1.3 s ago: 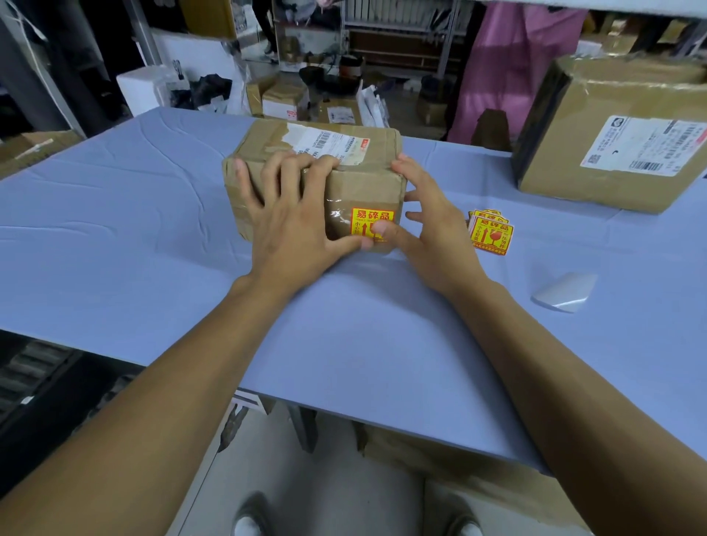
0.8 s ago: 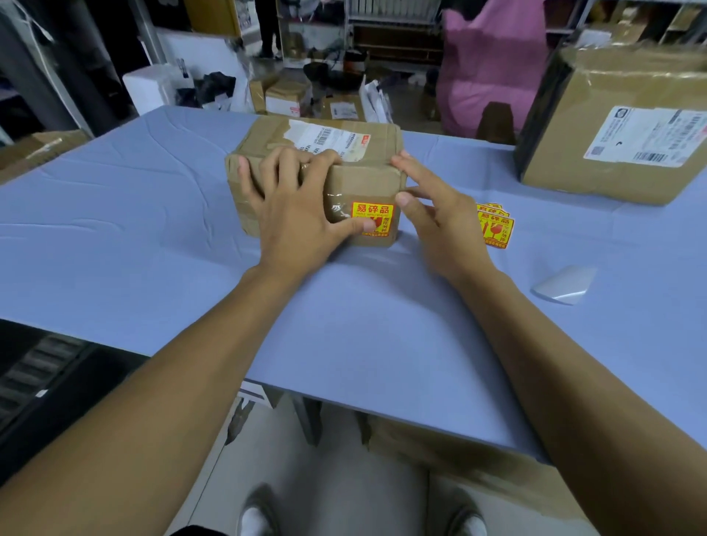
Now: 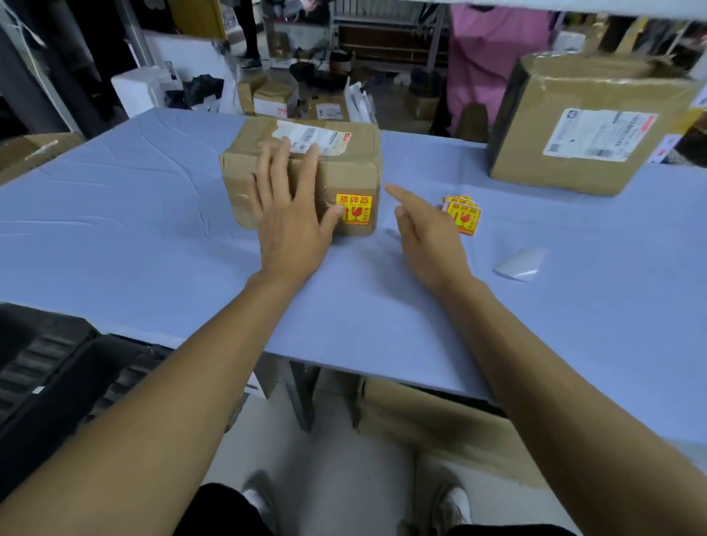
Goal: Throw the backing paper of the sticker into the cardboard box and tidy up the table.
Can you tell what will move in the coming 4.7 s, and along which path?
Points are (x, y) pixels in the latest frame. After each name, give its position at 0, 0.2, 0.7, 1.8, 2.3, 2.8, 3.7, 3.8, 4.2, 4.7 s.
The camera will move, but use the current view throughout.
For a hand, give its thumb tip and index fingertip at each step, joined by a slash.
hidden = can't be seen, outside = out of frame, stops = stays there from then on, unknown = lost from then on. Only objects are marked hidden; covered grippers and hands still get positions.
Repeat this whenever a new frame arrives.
small taped cardboard box: (303, 175) (303, 175) (303, 175) (303, 175) (303, 175) (303, 175) (303, 175) (303, 175) (306, 173) (369, 183)
white sticker backing paper: (523, 264) (523, 264) (525, 262) (532, 254) (537, 264) hidden hidden hidden hidden hidden
left hand: (340, 202)/(314, 149) (385, 277)/(390, 227) (522, 261)/(519, 263) (531, 243)/(542, 241) (539, 256)/(552, 258) (633, 205)/(635, 205) (526, 77)/(511, 78) (478, 107)/(462, 86) (260, 191)/(251, 104) (321, 201)/(331, 148)
right hand: (403, 212)/(389, 189) (457, 309)/(435, 276) (533, 263)/(528, 265) (541, 250)/(546, 249) (544, 261)/(560, 277) (658, 155)/(706, 170) (601, 73)/(599, 56) (556, 73)/(551, 61) (357, 169)/(365, 115) (411, 203)/(426, 154)

